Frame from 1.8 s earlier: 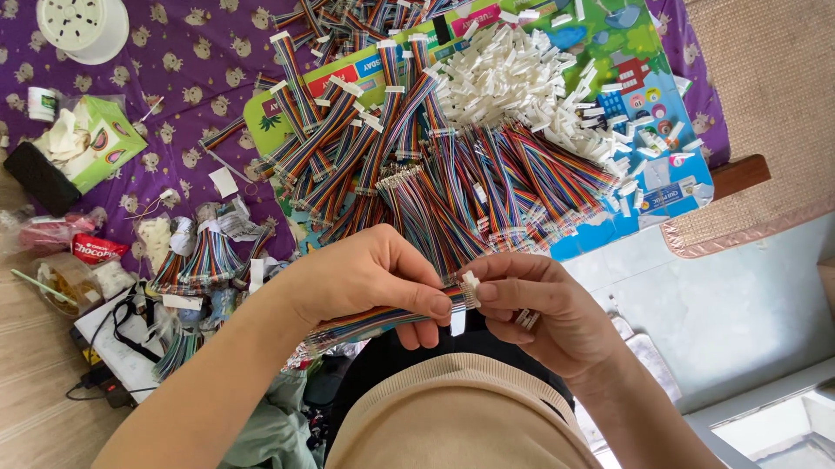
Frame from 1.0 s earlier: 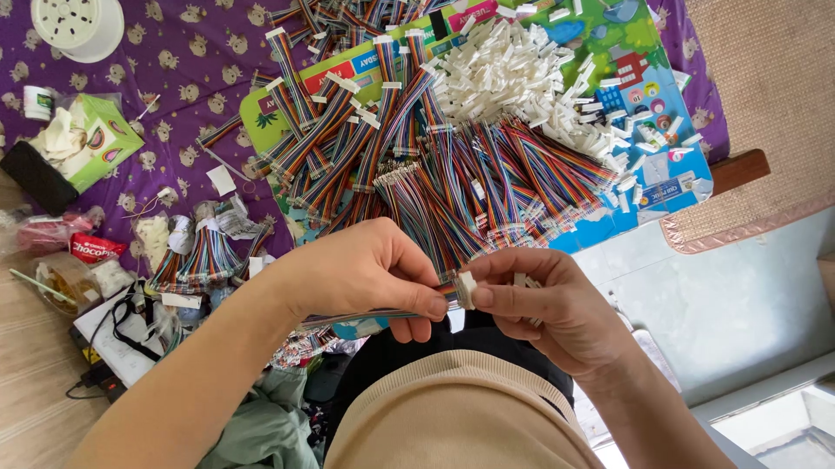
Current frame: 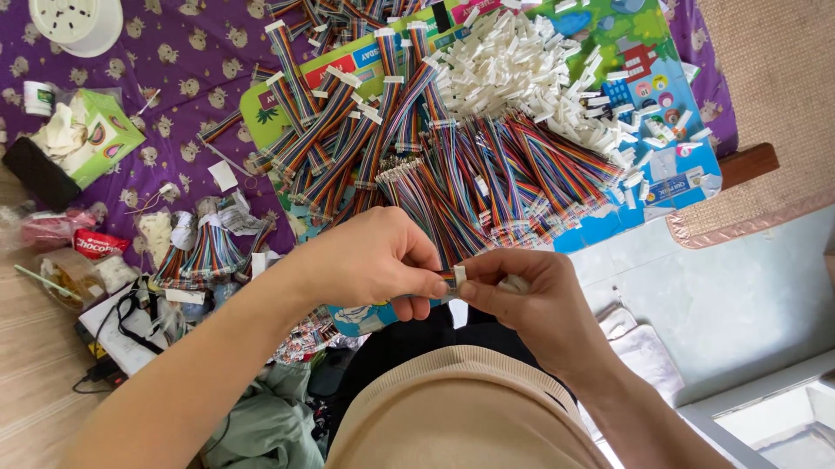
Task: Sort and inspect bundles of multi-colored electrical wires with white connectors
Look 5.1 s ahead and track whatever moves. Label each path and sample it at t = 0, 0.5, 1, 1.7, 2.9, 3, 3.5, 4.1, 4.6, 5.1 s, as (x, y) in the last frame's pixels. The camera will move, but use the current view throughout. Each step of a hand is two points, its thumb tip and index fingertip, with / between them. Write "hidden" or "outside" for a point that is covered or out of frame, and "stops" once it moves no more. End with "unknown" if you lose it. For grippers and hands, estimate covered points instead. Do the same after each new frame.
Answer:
rainbow ribbon cable: (437, 281) (437, 279) (428, 264) (279, 88) (279, 88) (279, 88) (275, 54) hidden hidden hidden
rainbow ribbon cable: hidden hidden hidden hidden (462, 189) (447, 195) (484, 201) (480, 188) (479, 194) (483, 202)
white plastic connector: (461, 276) (455, 277) (458, 260) (297, 36) (297, 36) (297, 36) (285, 2) hidden hidden hidden
bunch of ribbon cables with white connectors: (342, 143) (342, 143) (342, 143) (342, 143) (342, 143) (342, 143) (340, 110) outside (338, 20) outside
left hand: (439, 286)/(444, 304) (440, 285)/(436, 314) (441, 263)/(430, 290) (462, 254)/(427, 256) (479, 268)/(492, 259) (468, 257)/(482, 256) (367, 153)/(302, 93) outside (417, 79)/(406, 44) (382, 65)/outside
right hand: (457, 288)/(456, 274) (455, 287)/(448, 275) (460, 273)/(457, 258) (473, 257)/(473, 264) (468, 281)/(477, 300) (461, 283)/(471, 303) (493, 266)/(505, 285) (491, 247)/(514, 264) (485, 250)/(509, 266) (486, 257)/(501, 275)

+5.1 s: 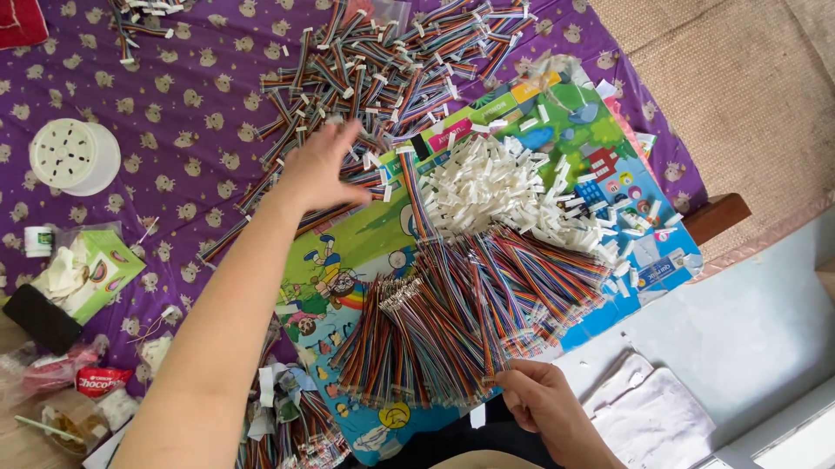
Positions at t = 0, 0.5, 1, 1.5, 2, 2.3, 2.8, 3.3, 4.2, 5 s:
rainbow ribbon cable: (485, 319) (484, 317) (490, 318) (479, 342) (486, 357) (476, 375) (443, 416) outside outside outside
bunch of ribbon cables with white connectors: (333, 169) (315, 219) stops
ribbon cable with white connector: (416, 195) (418, 195) (396, 134) hidden hidden hidden hidden hidden hidden hidden
pile of rainbow ribbon cables: (466, 310) (466, 310) (466, 310) (462, 317) (494, 330) (511, 348) stops
left hand: (373, 204)/(361, 122) (415, 195)/(392, 212) (386, 167)/(386, 158) (385, 354)/(378, 365) (425, 371)/(389, 392) (499, 468)/(519, 441) (415, 368)/(432, 353) outside (489, 433)/(494, 435) (479, 454)/(485, 454)
right hand: (497, 375)/(516, 396) (495, 370)/(521, 390) (503, 374)/(525, 396) (502, 396)/(519, 425) (506, 423)/(478, 416) (502, 443)/outside outside (514, 432)/outside (523, 385)/(476, 361) (500, 415)/(475, 391)

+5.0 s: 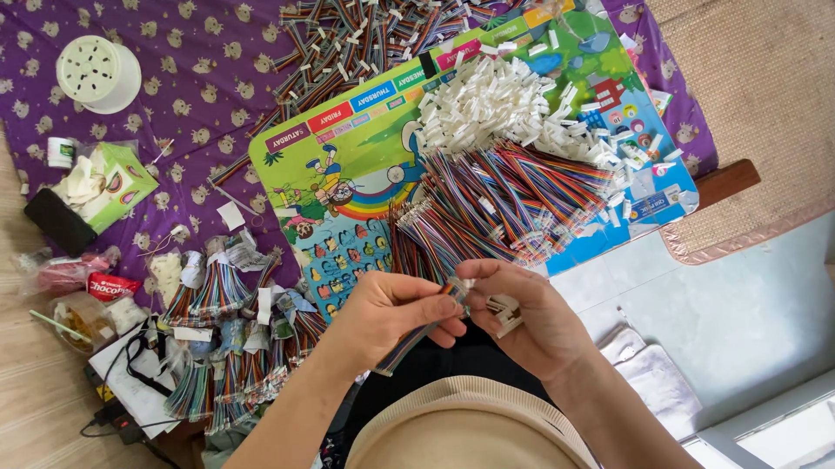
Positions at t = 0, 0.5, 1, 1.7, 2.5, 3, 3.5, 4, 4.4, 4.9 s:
rainbow ribbon cable: (417, 331) (384, 341) (381, 328) (384, 320) (385, 321) (385, 322) (388, 319) (398, 318) (408, 319) (447, 293)
white plastic connector: (466, 283) (465, 304) (463, 307) (465, 305) (466, 309) (464, 306) (466, 305) (468, 309) (469, 313) (468, 294)
handful of white connectors: (504, 313) (524, 332) (522, 334) (522, 331) (516, 322) (518, 335) (520, 335) (515, 324) (517, 329) (507, 304)
left hand: (453, 306)/(460, 309) (450, 334)/(450, 343) (441, 333)/(441, 341) (442, 326)/(440, 336) (446, 325)/(444, 337) (447, 328)/(444, 341) (450, 324)/(448, 336) (448, 321)/(448, 334) (448, 326)/(452, 337) (451, 310)/(456, 330)
right hand: (479, 288)/(458, 270) (475, 321)/(464, 304) (475, 323)/(464, 305) (475, 317)/(462, 299) (473, 322)/(465, 309) (475, 322)/(463, 302) (477, 320)/(468, 298) (473, 319)/(464, 306) (478, 324)/(469, 311) (469, 304)/(467, 296)

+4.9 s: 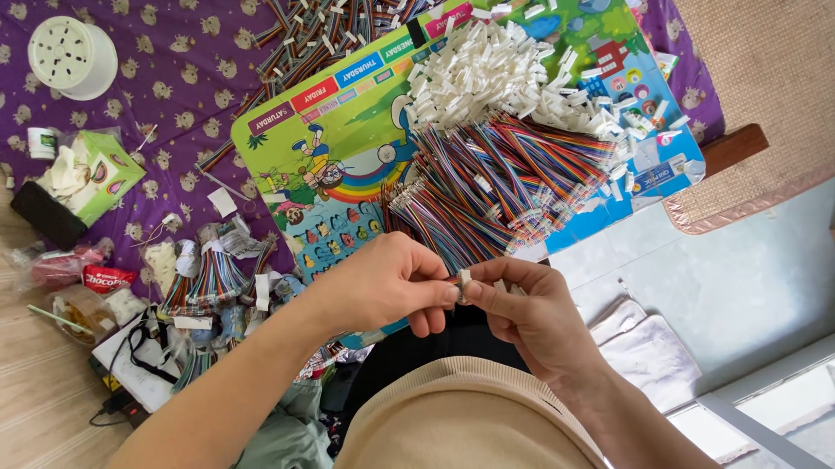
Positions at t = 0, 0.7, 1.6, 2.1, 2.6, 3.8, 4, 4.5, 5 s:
rainbow ribbon cable: (441, 284) (436, 285) (322, 169) stops
rainbow ribbon cable: hidden hidden (472, 228) (470, 207) (464, 208) (457, 305) (451, 299) (454, 306) (444, 315)
white plastic connector: (465, 281) (465, 278) (329, 116) stops
handful of white connectors: (506, 288) (510, 285) (518, 297) (522, 304) hidden hidden hidden (530, 291) hidden
left hand: (448, 298)/(453, 318) (447, 291)/(438, 319) (451, 253)/(443, 265) (480, 246)/(487, 248) (479, 243)/(488, 238) (491, 275)/(503, 276) (484, 271)/(494, 269) (494, 283)/(499, 287) (491, 286)/(496, 295)
right hand: (467, 289)/(465, 281) (468, 288)/(464, 276) (488, 264)/(503, 268) (492, 264)/(483, 288) (462, 286)/(459, 292) (490, 240)/(474, 238) (489, 234)/(473, 232) (496, 239)/(480, 244) (474, 238)/(466, 249)

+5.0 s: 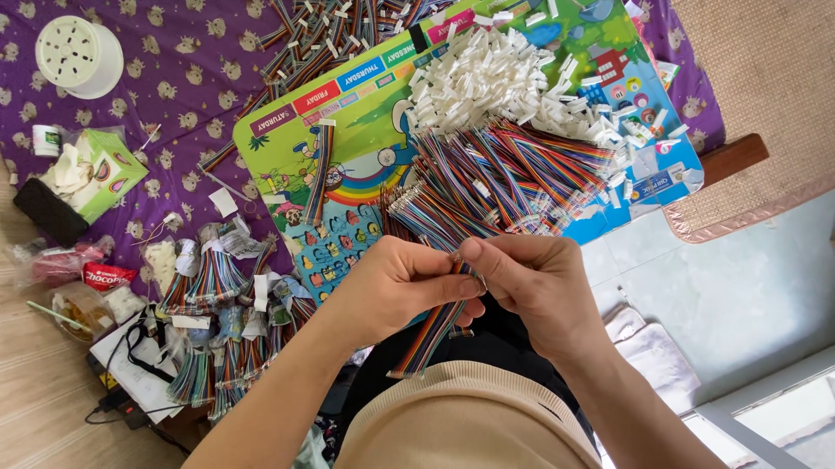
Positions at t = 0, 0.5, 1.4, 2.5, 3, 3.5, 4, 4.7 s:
rainbow ribbon cable: (436, 322) (434, 299) (437, 285) (434, 272) (435, 277) (422, 305) (430, 302) (443, 277)
left hand: (482, 293)/(487, 303) (471, 267)/(481, 266) (464, 263)/(474, 262) (448, 263)/(460, 264) (456, 270)/(465, 272) (457, 272)/(466, 274) (466, 283)/(472, 278) (468, 272)/(475, 266)
right hand: (468, 246)/(459, 256) (484, 228)/(464, 247) (492, 252)/(480, 267) (482, 252)/(462, 259) (485, 262)/(466, 262) (490, 257)/(467, 262) (480, 256)/(471, 264) (488, 246)/(471, 249)

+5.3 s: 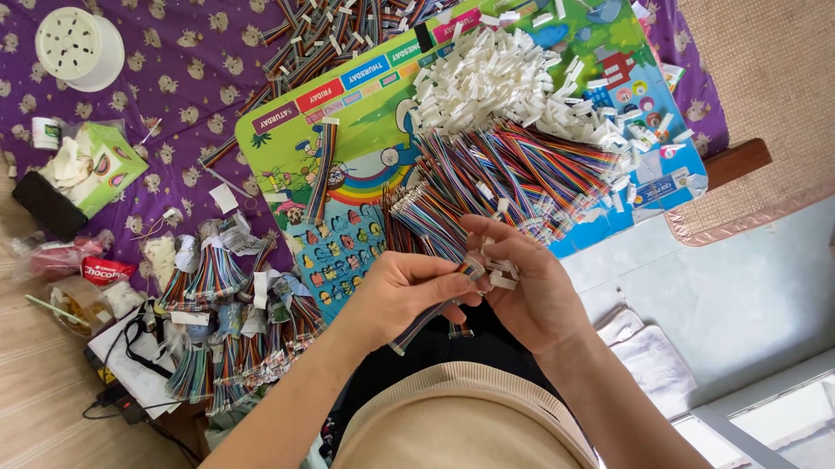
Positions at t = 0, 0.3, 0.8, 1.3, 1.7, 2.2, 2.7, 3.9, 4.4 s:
rainbow ribbon cable: (433, 307) (416, 307) (416, 297) (384, 312) (390, 306) (387, 306) (437, 294) (416, 260) (335, 200)
white plastic connector: (487, 244) (460, 248) (453, 272) (470, 287) (468, 283) (470, 287) (472, 290) (441, 249) (360, 158)
handful of white connectors: (501, 274) (502, 288) (517, 321) (537, 321) (536, 318) (528, 285) (525, 284) hidden hidden
left hand: (470, 282)/(480, 282) (455, 284)/(463, 284) (454, 297)/(461, 303) (449, 306)/(453, 312) (446, 300)/(453, 307) (447, 299)/(453, 310) (452, 302)/(455, 320) (425, 266)/(426, 274) (428, 218)/(428, 215)
right hand: (487, 251)/(465, 221) (470, 260)/(461, 238) (465, 284)/(451, 264) (480, 293)/(465, 272) (477, 288)/(460, 268) (477, 294)/(467, 279) (474, 292)/(466, 281) (468, 269)/(467, 256) (487, 273)/(503, 270)

